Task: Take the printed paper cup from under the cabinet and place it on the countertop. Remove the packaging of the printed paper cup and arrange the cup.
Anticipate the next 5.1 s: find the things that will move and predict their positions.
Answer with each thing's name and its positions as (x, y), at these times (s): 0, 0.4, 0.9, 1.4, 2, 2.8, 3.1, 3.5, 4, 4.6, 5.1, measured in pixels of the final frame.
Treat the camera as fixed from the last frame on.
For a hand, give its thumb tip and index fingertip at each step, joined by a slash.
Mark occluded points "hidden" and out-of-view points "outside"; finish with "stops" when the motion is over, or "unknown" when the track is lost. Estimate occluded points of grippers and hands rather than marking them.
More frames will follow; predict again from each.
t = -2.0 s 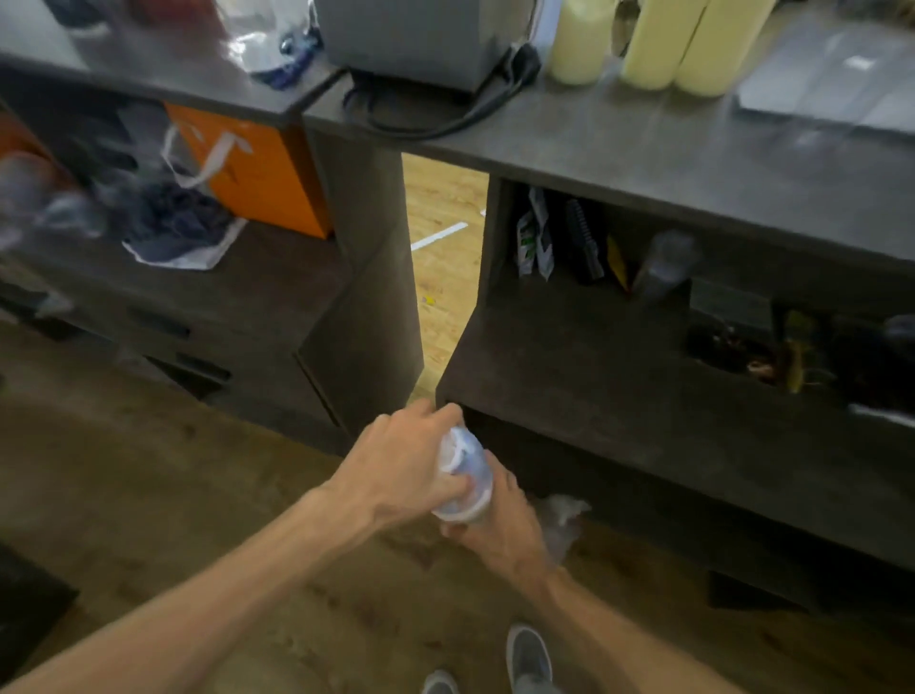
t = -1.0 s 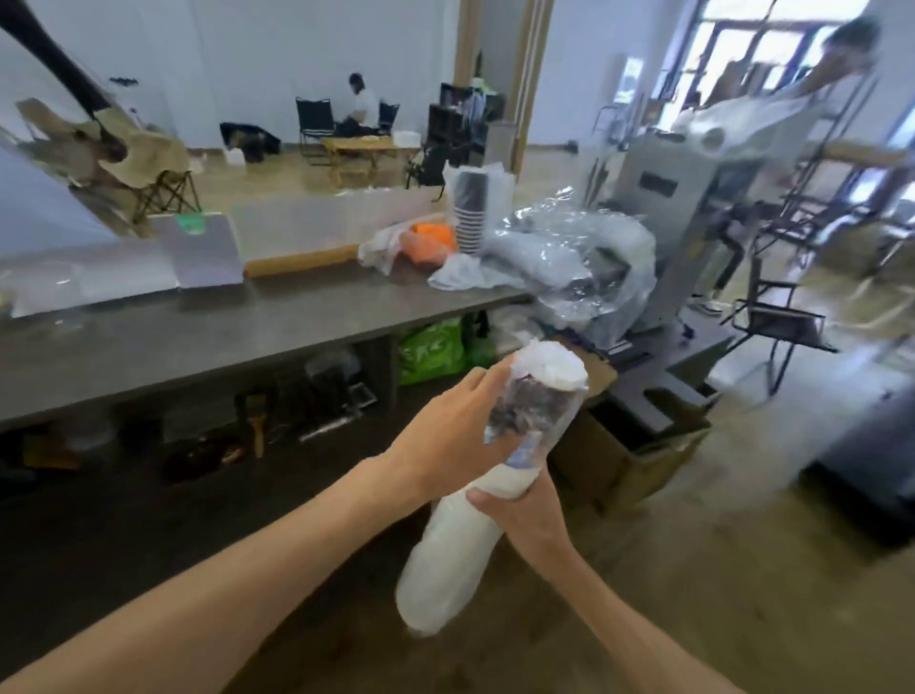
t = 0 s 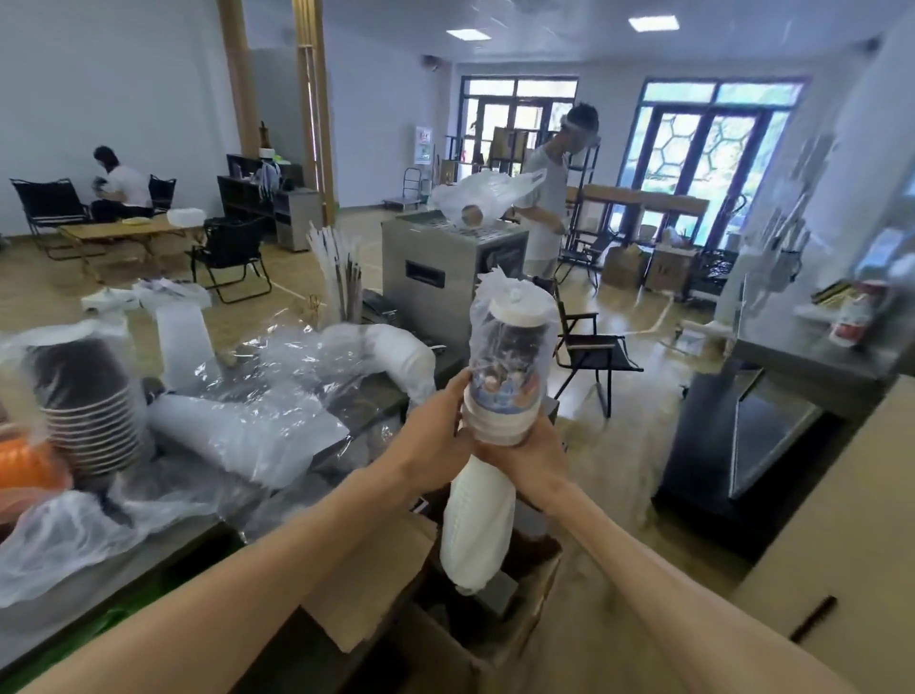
tall stack of printed paper cups: (505, 393) (515, 352) (518, 351) (539, 327) (558, 307) (542, 312) stops
shorter stack of printed paper cups: (476, 529) (511, 445) (526, 423) (547, 374) (573, 331) hidden hidden hidden hidden (556, 342) (557, 344)
thin translucent plastic cup sleeve: (492, 444) (511, 385) (519, 373) (539, 342) (559, 311) (540, 308) (541, 307) (540, 309) (537, 314) (543, 313) (544, 315)
left hand: (478, 425)/(480, 368) (504, 375)/(499, 339) (520, 370)/(502, 340) (527, 291)/(513, 278) (528, 264)/(534, 247) (522, 255)/(529, 262) (517, 254)/(527, 263) (523, 248)/(521, 256) (499, 253)/(504, 257) (517, 271)/(512, 263) (512, 268)/(515, 255)
right hand: (464, 441)/(496, 400) (490, 389)/(509, 361) (500, 378)/(508, 353) (539, 315)/(543, 292) (531, 275)/(536, 264) (514, 267)/(518, 266) (524, 264)/(530, 264) (516, 264)/(521, 264) (522, 267)/(525, 261) (542, 260)/(533, 262) (538, 263)/(526, 255)

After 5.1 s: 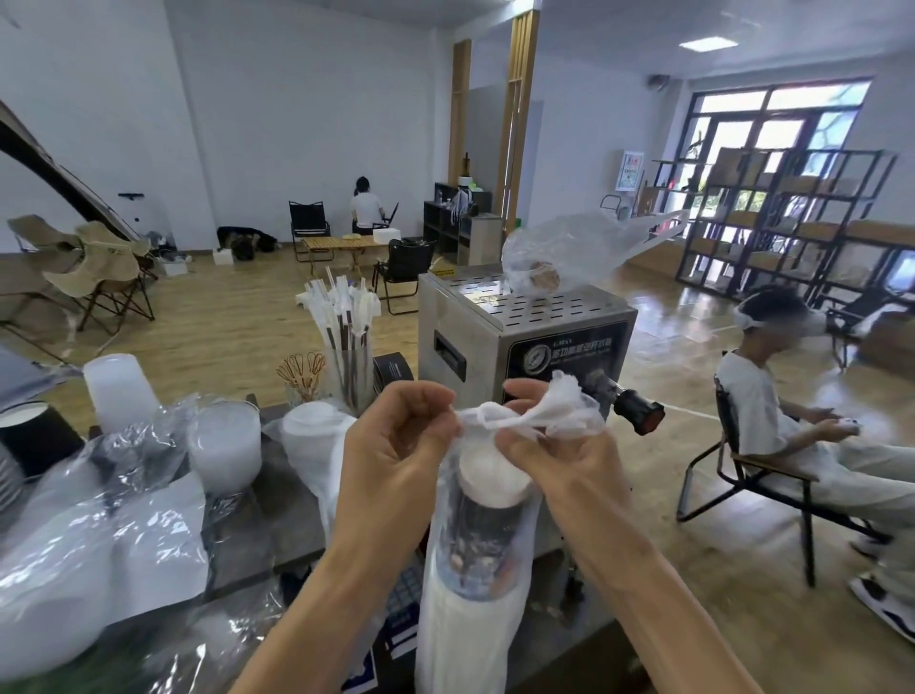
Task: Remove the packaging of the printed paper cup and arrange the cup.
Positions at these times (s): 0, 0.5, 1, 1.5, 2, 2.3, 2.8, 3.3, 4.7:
tall stack of printed paper cups: (482, 561) (485, 562) (485, 562) (483, 562) (488, 563) (488, 549) (485, 555) (489, 563) (478, 541)
shorter stack of printed paper cups: (466, 665) (467, 665) (466, 664) (471, 667) (477, 674) outside outside outside outside
thin translucent plastic cup sleeve: (480, 558) (483, 550) (484, 543) (482, 533) (490, 526) (481, 589) (480, 605) (484, 622) (471, 649)
left hand: (455, 422)/(458, 400) (459, 399)/(468, 413) (461, 374)/(481, 381) (506, 382)/(509, 376) (468, 401)/(495, 390) (471, 523)/(490, 515) (485, 638)/(457, 558) (504, 569)/(473, 490) (482, 684)/(452, 621)
right hand: (503, 430)/(499, 398) (520, 402)/(509, 406) (515, 396)/(505, 399) (516, 389)/(501, 395) (525, 445)/(505, 403) (463, 560)/(484, 534) (464, 657)/(479, 593) (472, 551)/(501, 475) outside/(473, 608)

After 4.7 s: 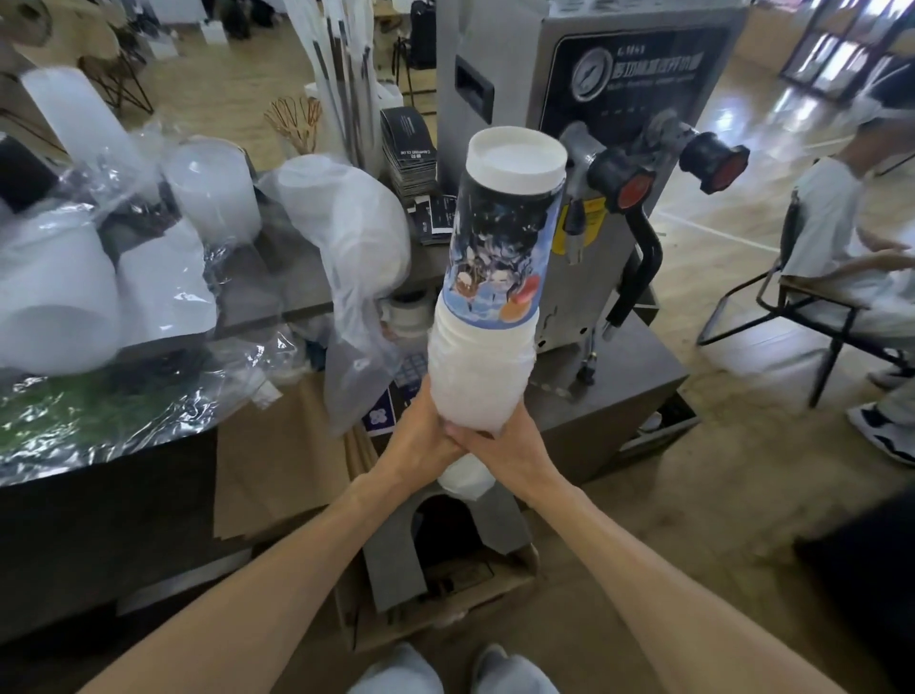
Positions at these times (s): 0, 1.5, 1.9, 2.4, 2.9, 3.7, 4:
tall stack of printed paper cups: (493, 301) (487, 294) (494, 289) (498, 296) (519, 302) (529, 308) (534, 308)
thin translucent plastic cup sleeve: (479, 393) (474, 428) (475, 430) (473, 432) (471, 455) (465, 458) (462, 471)
left hand: (487, 420)/(462, 373) (444, 435)/(439, 427) (445, 428)/(448, 431) (442, 433)/(441, 433) (426, 469)/(426, 471) (427, 435)/(428, 439) (426, 454)/(425, 463)
right hand: (437, 423)/(484, 364) (495, 463)/(490, 469) (493, 467)/(487, 469) (503, 424)/(499, 435) (500, 442)/(496, 445) (509, 436)/(501, 429) (494, 452)/(493, 446)

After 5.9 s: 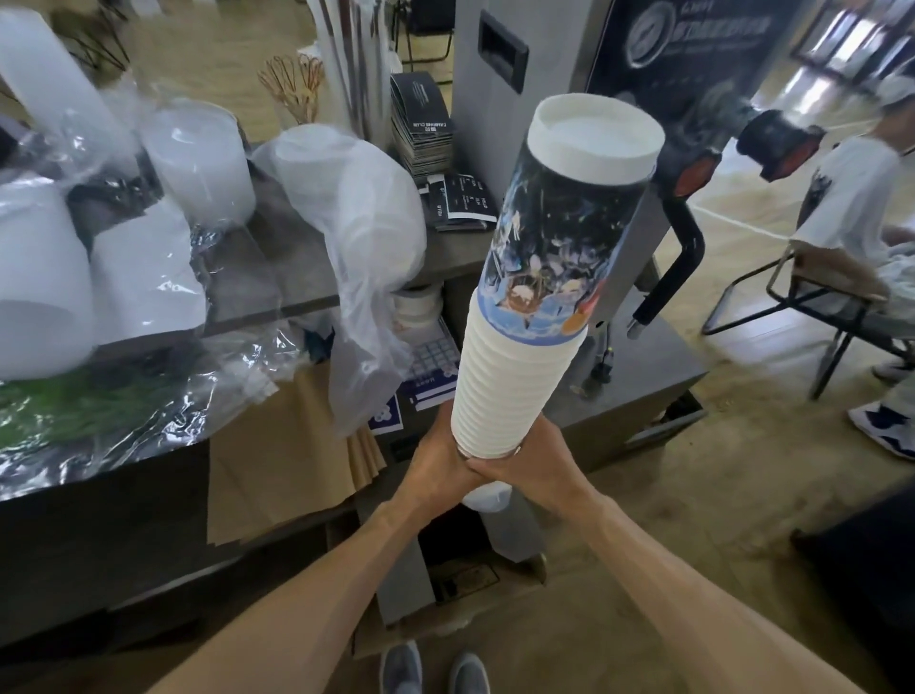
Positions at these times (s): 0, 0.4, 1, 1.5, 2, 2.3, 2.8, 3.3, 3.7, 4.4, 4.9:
tall stack of printed paper cups: (538, 312) (538, 300) (556, 290) (562, 287) (567, 284) (572, 287) (599, 275) (508, 196) (454, 143) outside outside
shorter stack of printed paper cups: (486, 479) (490, 483) (489, 482) (489, 480) (486, 487) (486, 492) (482, 455) (493, 455) (501, 464) hidden hidden
left hand: (501, 475)/(477, 406) (504, 464)/(475, 409) (522, 448)/(477, 405) (520, 443)/(477, 412) (528, 451)/(474, 403) (506, 455)/(476, 409) (508, 442)/(495, 425) (533, 460)/(485, 406) (491, 364)/(438, 267) outside outside

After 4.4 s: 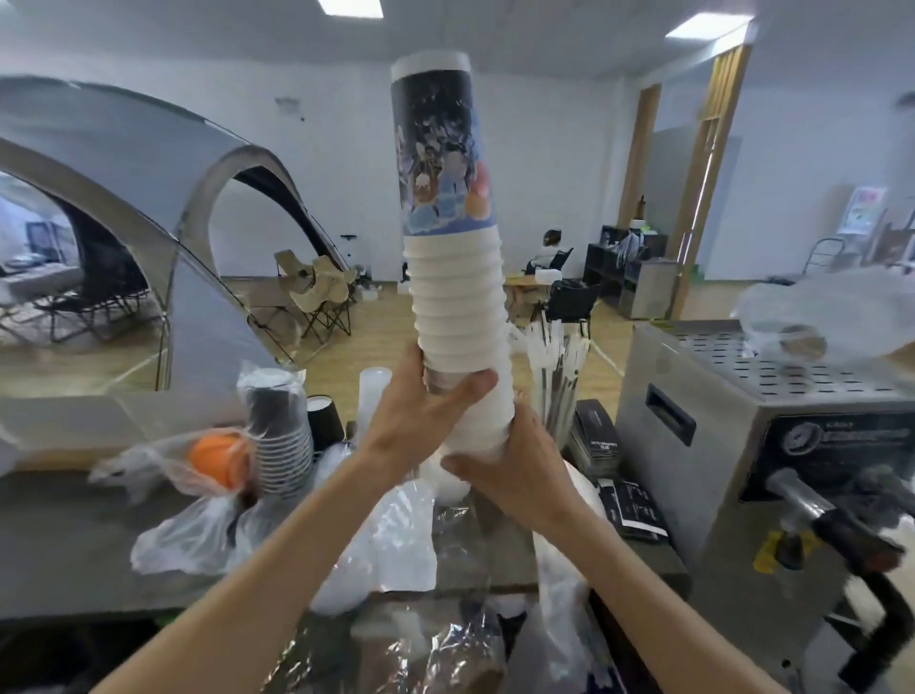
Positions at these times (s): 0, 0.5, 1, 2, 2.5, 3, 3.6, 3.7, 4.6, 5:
tall stack of printed paper cups: (453, 258) (426, 242) (437, 326) (430, 332) (455, 313) (449, 324) (440, 345) (438, 342) (437, 359) (437, 359)
stack of translucent plastic lids in clear wrap: (446, 484) (446, 484) (446, 484) (446, 484) (450, 458) (467, 467) stops
left hand: (495, 374)/(454, 336) (448, 314)/(432, 294) (447, 361)/(428, 348) (445, 365)/(431, 348) (423, 432)/(432, 419) (462, 482)/(461, 439) (431, 405)/(428, 398) (424, 390)/(404, 370) (469, 451)/(483, 434) outside
right hand: (441, 465)/(490, 407) (402, 340)/(419, 311) (426, 407)/(430, 368) (427, 410)/(436, 377) (435, 389)/(456, 355) (428, 399)/(452, 364) (419, 416)/(440, 380) (419, 413)/(444, 380) (488, 422)/(501, 401) outside/(695, 633)

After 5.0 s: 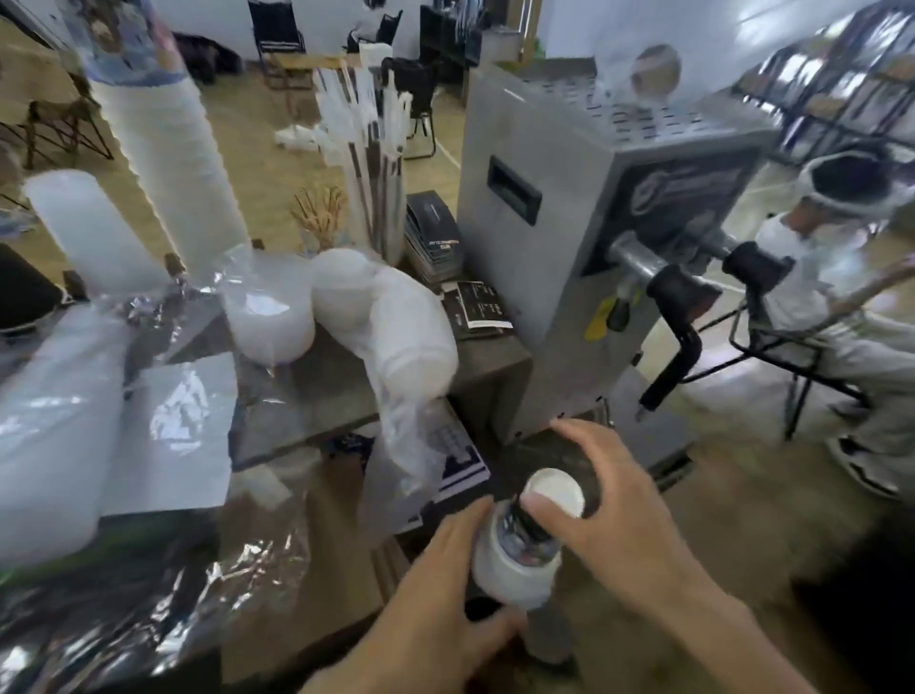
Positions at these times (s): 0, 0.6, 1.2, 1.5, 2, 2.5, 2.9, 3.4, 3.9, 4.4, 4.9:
shorter stack of printed paper cups: (529, 537) (530, 535) (546, 494) (543, 471) (560, 469) (565, 450) (550, 448) (534, 446) (562, 409) (550, 383) (385, 60)
thin translucent plastic cup sleeve: (510, 575) (526, 596) (510, 572) (516, 560) (504, 544) (507, 532) (485, 530) (502, 559) (433, 536) (438, 524) hidden
left hand: (544, 622)/(503, 503) (520, 586)/(502, 527) (529, 590)/(483, 506) (514, 579)/(475, 500) (474, 541)/(484, 531) (460, 538)/(474, 526) (438, 558)/(439, 549) (494, 558)/(503, 560) (414, 560)/(424, 553) (442, 581)/(442, 553) (385, 310)/(312, 213)
right hand: (520, 496)/(542, 423) (501, 579)/(534, 507) (515, 557)/(529, 494) (523, 536)/(527, 470) (536, 542)/(536, 474) (547, 515)/(549, 449) (518, 502)/(532, 441) (508, 485)/(521, 441) (532, 456)/(540, 412) (520, 455)/(527, 383) (334, 201)/(358, 139)

